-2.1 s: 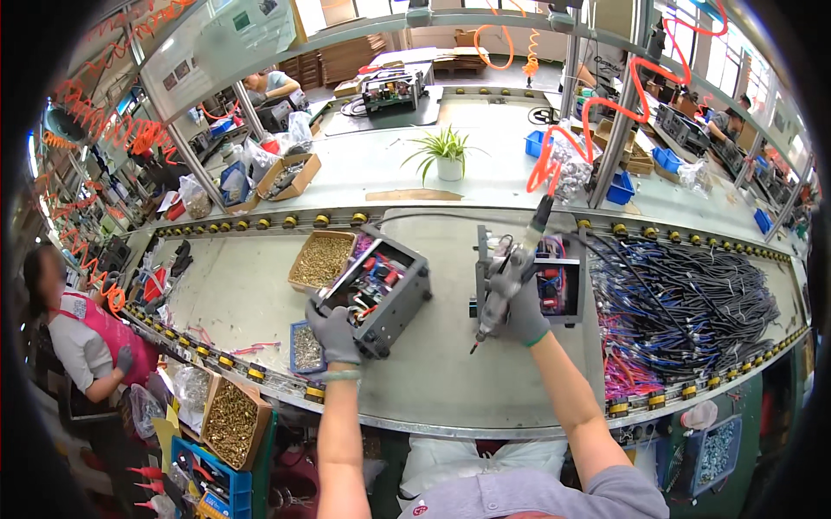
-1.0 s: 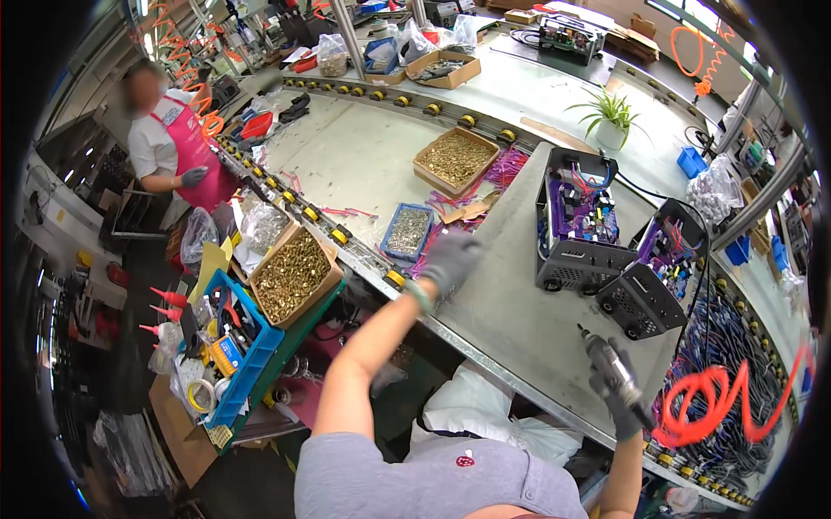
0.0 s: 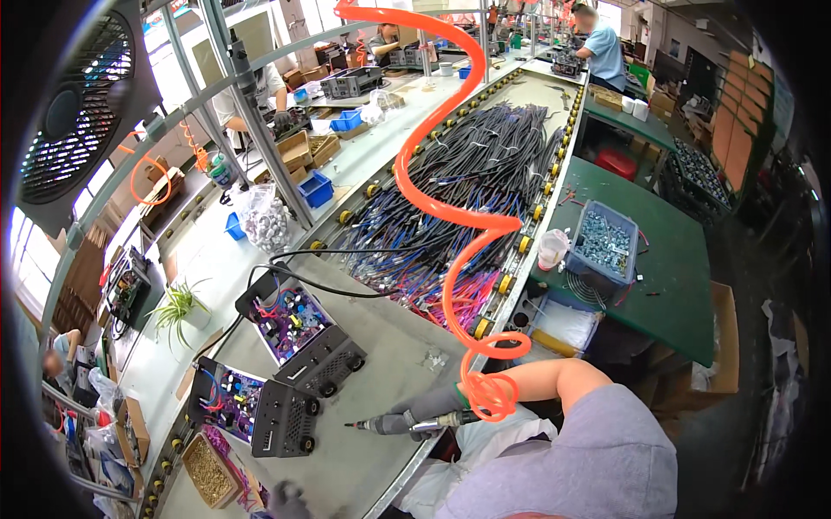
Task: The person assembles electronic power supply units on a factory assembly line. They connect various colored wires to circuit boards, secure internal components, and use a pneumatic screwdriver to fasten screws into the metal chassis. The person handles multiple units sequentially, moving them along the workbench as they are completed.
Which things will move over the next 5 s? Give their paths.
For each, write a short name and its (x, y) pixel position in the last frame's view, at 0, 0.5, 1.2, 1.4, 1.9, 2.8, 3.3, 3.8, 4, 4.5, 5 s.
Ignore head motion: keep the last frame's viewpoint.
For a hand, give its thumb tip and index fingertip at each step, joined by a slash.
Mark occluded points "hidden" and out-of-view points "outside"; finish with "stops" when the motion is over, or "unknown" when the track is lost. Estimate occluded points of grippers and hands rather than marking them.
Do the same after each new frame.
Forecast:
pneumatic screwdriver: (413, 422) (433, 409) (427, 425) (422, 428) (421, 422) (432, 391) (407, 381) (411, 447) (407, 449) (398, 466) (361, 464)
left hand: (292, 483)/(292, 482) (340, 439)/(341, 437) (331, 469)/(335, 465) (328, 472)/(333, 466) outside (357, 440)/(350, 439) (333, 463)/(334, 456) (316, 450)/(330, 449) (314, 452)/(329, 450) (311, 465)/(328, 466) (259, 443)/(272, 434)
right hand: (389, 428)/(392, 429) (442, 424)/(416, 403) (432, 436)/(426, 425) (430, 440)/(425, 427) (432, 435)/(426, 424) (427, 393)/(425, 394) (389, 370)/(392, 372) (429, 462)/(405, 452) (424, 468)/(397, 453) (399, 465)/(385, 475) (349, 473)/(347, 466)

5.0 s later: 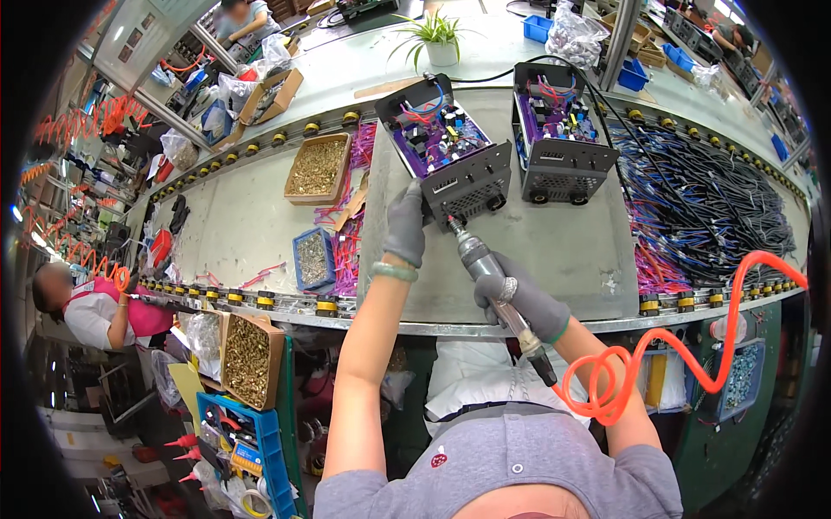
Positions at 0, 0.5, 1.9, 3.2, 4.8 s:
pneumatic screwdriver: (495, 288) (505, 306) (669, 421) (553, 329) (498, 287)
left hand: (415, 181)/(432, 186) (427, 225)/(450, 237) (509, 234)/(521, 237) (491, 245)/(495, 261) (421, 182)/(438, 183)
right hand: (482, 285)/(476, 276) (502, 319)/(488, 305) (682, 407)/(674, 409) (548, 349)/(530, 316) (484, 295)/(485, 274)

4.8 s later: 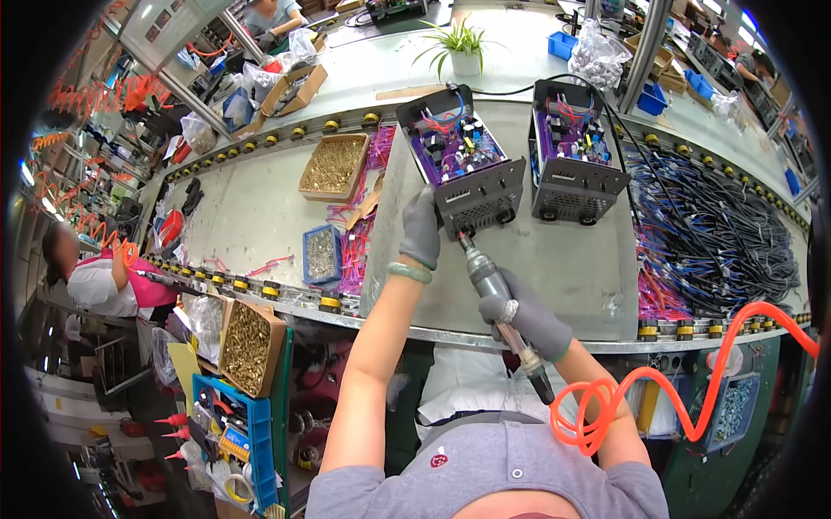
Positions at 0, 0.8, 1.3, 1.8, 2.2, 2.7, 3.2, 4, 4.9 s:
pneumatic screwdriver: (497, 298) (485, 298) (482, 298) (474, 296) (472, 296) (468, 297) (552, 331) (544, 339) (550, 335)
left hand: (431, 190)/(448, 191) (428, 189)/(448, 184) (426, 187)/(447, 188) (426, 182)/(444, 189) (426, 183)/(441, 189) (428, 185)/(443, 188) (403, 206)/(411, 199) (474, 246)/(484, 240) (486, 247)/(492, 260)
right hand: (483, 305)/(485, 285) (472, 291)/(469, 281) (471, 289)/(469, 284) (456, 295)/(468, 282) (457, 295)/(463, 279) (455, 282)/(454, 280) (538, 318)/(535, 323) (532, 352)/(525, 322) (558, 323)/(517, 323)

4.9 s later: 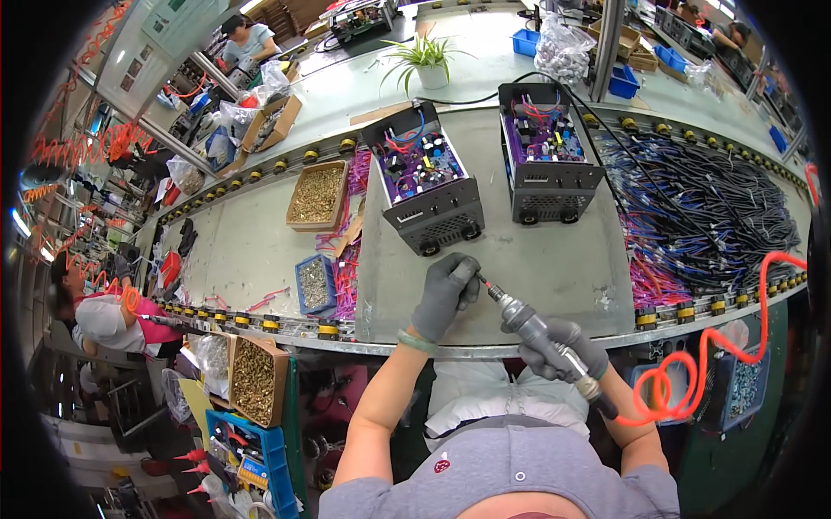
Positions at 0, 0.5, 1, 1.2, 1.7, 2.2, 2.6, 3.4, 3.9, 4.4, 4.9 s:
pneumatic screwdriver: (540, 340) (517, 283) (512, 281) (506, 284) (548, 341) (545, 347) (551, 344) (559, 295) (534, 279) (525, 270) (563, 344)
left hand: (469, 260)/(477, 271) (468, 180)/(454, 153) (465, 186)/(457, 178) (462, 182)/(453, 175) (460, 277)/(461, 269) (463, 258)/(468, 258) (502, 249)/(508, 266) (505, 203)/(509, 206) (505, 208)/(511, 172) (509, 207)/(514, 173) (462, 283)/(465, 271)
right hand: (546, 328)/(508, 331) (508, 274)/(502, 271) (505, 263)/(494, 266) (497, 260)/(489, 264) (537, 349)/(535, 341) (535, 357)/(527, 338) (538, 356)/(534, 333) (546, 290)/(545, 278) (523, 262)/(523, 257) (519, 246)/(511, 249) (552, 346)/(551, 337)

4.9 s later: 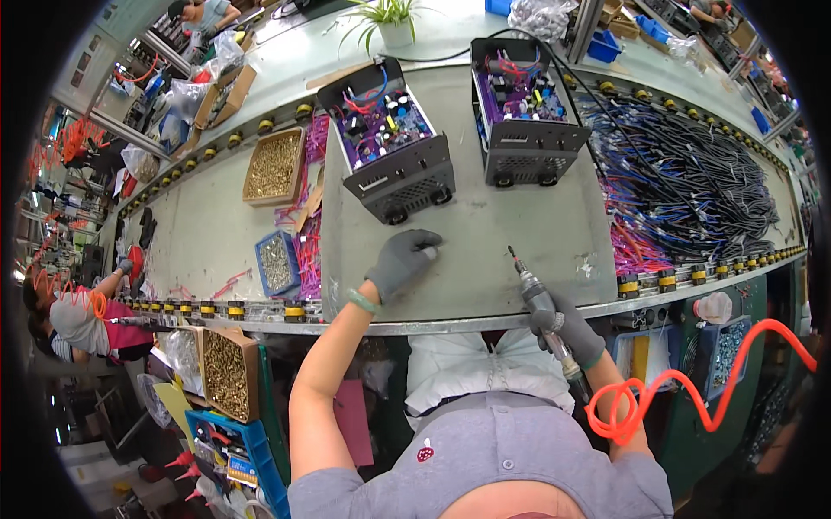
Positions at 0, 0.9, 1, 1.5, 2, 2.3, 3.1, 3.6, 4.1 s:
pneumatic screwdriver: (544, 314) (532, 328) (532, 326) (538, 327) (551, 319) (535, 258) (517, 254) (499, 247) (516, 249)
left hand: (433, 251)/(435, 239) (462, 229)/(473, 228) (470, 225)/(479, 228) (478, 216)/(487, 236) (497, 213)/(503, 229) (466, 143)/(479, 147) (487, 146)/(496, 136) (479, 127)/(498, 131) (481, 129)/(498, 132)
right hand: (533, 317)/(531, 306) (521, 342)/(512, 308) (520, 342)/(510, 308) (529, 337)/(515, 301) (555, 313)/(528, 305) (529, 246)/(521, 243) (508, 239)/(504, 233) (489, 229)/(490, 228) (506, 227)/(505, 227)

